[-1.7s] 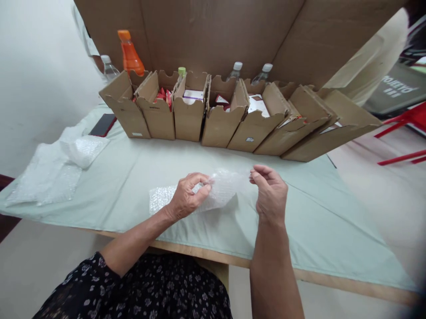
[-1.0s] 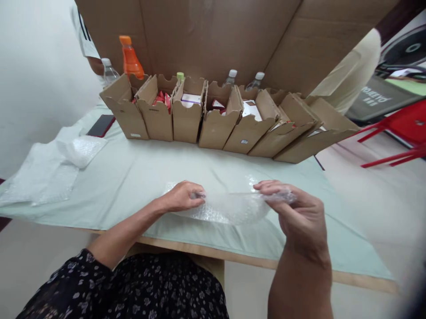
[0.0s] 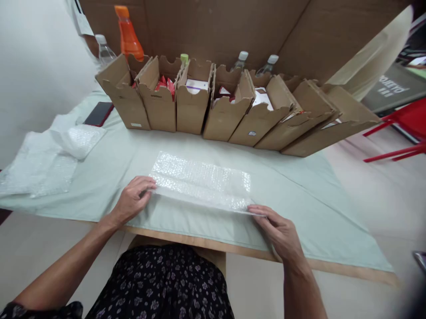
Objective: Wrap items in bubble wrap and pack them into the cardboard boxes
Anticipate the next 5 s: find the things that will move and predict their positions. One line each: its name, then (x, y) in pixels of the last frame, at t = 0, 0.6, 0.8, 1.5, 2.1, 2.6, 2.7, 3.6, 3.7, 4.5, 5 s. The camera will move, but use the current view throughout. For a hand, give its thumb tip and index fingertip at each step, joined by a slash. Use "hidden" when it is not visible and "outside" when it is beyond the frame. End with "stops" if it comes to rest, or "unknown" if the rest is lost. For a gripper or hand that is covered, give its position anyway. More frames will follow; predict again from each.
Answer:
left hand: (148, 189)/(157, 189) (144, 177)/(151, 178) (141, 196)/(150, 194) (199, 199)/(203, 184) (185, 190)/(184, 173) (176, 175)/(172, 159) (173, 175)/(170, 160) (177, 207)/(184, 197) (176, 208)/(183, 197) (177, 212)/(183, 200) (166, 201)/(179, 194)
right hand: (254, 213)/(249, 212) (262, 197)/(258, 195) (252, 213)/(243, 209) (208, 197)/(204, 181) (218, 193)/(219, 179) (219, 178)/(221, 167) (228, 184)/(229, 173) (243, 268)/(238, 263) (236, 271)/(230, 267) (236, 233)/(229, 219) (243, 201)/(237, 201)

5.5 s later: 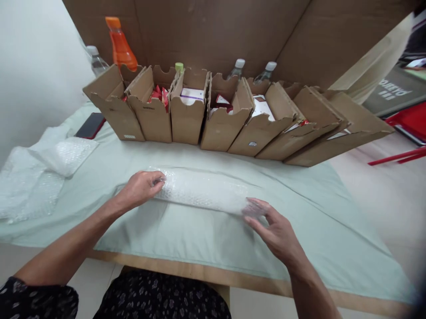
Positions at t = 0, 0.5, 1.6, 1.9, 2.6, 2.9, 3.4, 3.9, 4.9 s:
long bubble wrap sheet: (202, 191) (201, 189) (195, 203) (193, 201) (189, 202) (188, 203) (182, 215) (185, 230) (180, 226)
cardboard box with white and purple cartons: (189, 108) (189, 108) (189, 108) (189, 108) (192, 108) (189, 118) (203, 151) (215, 141) (215, 141)
left hand: (161, 181)/(165, 183) (158, 176)/(162, 170) (157, 183)/(165, 178) (156, 184)/(165, 179) (157, 185)/(166, 181) (157, 185)/(166, 181) (143, 193)/(156, 194) (159, 183)/(163, 172) (174, 222)/(186, 216)
right hand: (245, 215)/(244, 199) (242, 198)/(246, 188) (228, 135)/(227, 125) (193, 115)/(190, 94) (189, 112)/(186, 115) (187, 128)/(184, 131) (229, 177)/(214, 180) (294, 181)/(301, 162) (209, 235)/(200, 224)

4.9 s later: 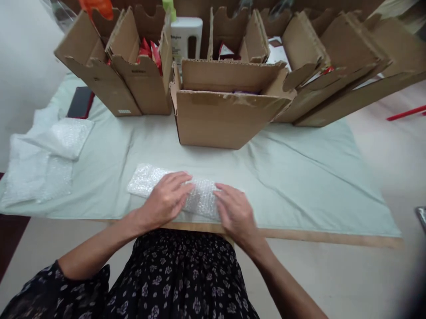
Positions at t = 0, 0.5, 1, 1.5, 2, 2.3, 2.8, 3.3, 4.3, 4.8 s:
long bubble wrap sheet: (191, 194) (194, 193) (189, 192) (219, 196) (195, 197) (196, 195) (192, 190) (192, 196) (202, 209) (269, 30)
left hand: (185, 191)/(195, 185) (158, 191)/(160, 173) (179, 210)/(184, 198) (218, 216)/(223, 202) (185, 182)/(200, 184) (181, 187)/(185, 175) (170, 184)/(172, 171) (169, 187)/(165, 191) (181, 201)/(183, 206) (186, 79)/(196, 79)
right hand: (219, 199)/(209, 191) (242, 212)/(244, 194) (233, 207)/(240, 206) (273, 202)/(285, 191) (194, 212)/(201, 185) (219, 200)/(214, 194) (210, 199)/(204, 195) (209, 191)/(215, 192) (226, 214)/(217, 211) (304, 81)/(283, 66)

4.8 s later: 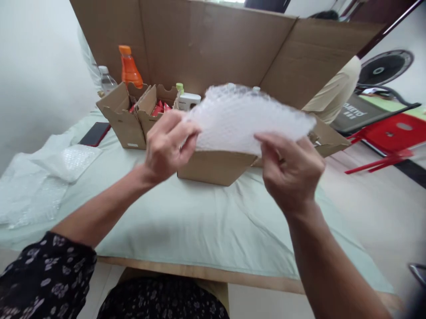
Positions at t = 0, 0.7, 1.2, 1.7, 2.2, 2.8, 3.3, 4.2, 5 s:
long bubble wrap sheet: (240, 122) (226, 133) (218, 141) (220, 143) (216, 142) (193, 167) (212, 169) (169, 162) (190, 134)
cardboard box with white and purple cartons: (214, 161) (214, 161) (214, 161) (214, 161) (214, 161) (194, 176) (215, 180) (172, 169) (192, 142)
left hand: (193, 136)/(199, 137) (197, 139)/(202, 145) (198, 145)/(195, 145) unknown
right hand: (263, 147)/(250, 138) (244, 148)/(237, 153) (236, 152)/(232, 155) (235, 146)/(229, 150) (266, 160)/(270, 148) (222, 188)/(238, 155) (243, 191)/(248, 176) (206, 141)/(199, 135) (213, 155)/(205, 153)

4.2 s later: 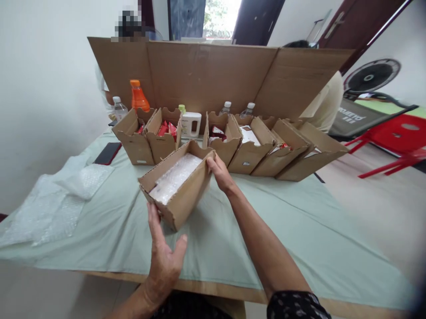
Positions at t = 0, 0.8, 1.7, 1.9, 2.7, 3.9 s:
long bubble wrap sheet: (176, 177) (194, 151) (194, 129) stops
cardboard box with white and purple cartons: (180, 184) (197, 158) (193, 134) stops
cardboard box with red snack packets: (164, 134) (164, 134) (164, 134) (164, 134) (160, 139) (205, 183)
left hand: (183, 233)/(153, 204) (202, 204)/(192, 178) (201, 199)/(203, 187) (174, 198)/(175, 187) (159, 186)/(156, 175) (172, 202)/(175, 191)
right hand: (209, 158)/(201, 151) (216, 169)/(208, 167) (212, 169)/(207, 170) (205, 172)/(203, 175) (165, 143)/(165, 145) (227, 211)/(226, 203)

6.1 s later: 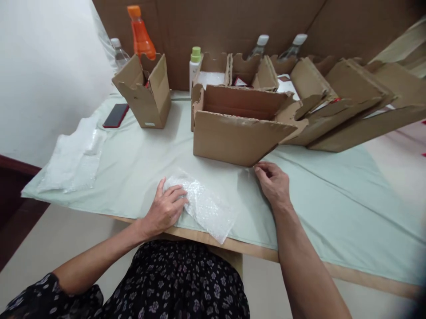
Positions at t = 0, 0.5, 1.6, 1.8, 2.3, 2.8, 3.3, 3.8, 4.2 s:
squarish bubble wrap sheet: (201, 204) (219, 190) (215, 185) (217, 189) (219, 196) (224, 187) (221, 192) (221, 195) (223, 196)
left hand: (180, 202)/(189, 202) (213, 190)/(215, 191) (199, 185)/(207, 179) (200, 184)/(206, 175) (201, 182)/(205, 171) (195, 174)/(197, 171) (194, 177)/(192, 158) (190, 181)/(191, 164) (205, 188)/(212, 176)
right hand: (258, 168)/(255, 168) (226, 192)/(227, 187) (220, 189)/(221, 191) (224, 185)/(223, 191) (233, 184)/(234, 193) (276, 180)/(250, 173) (249, 179)/(248, 175) (248, 180)/(249, 170) (240, 179)/(236, 171)

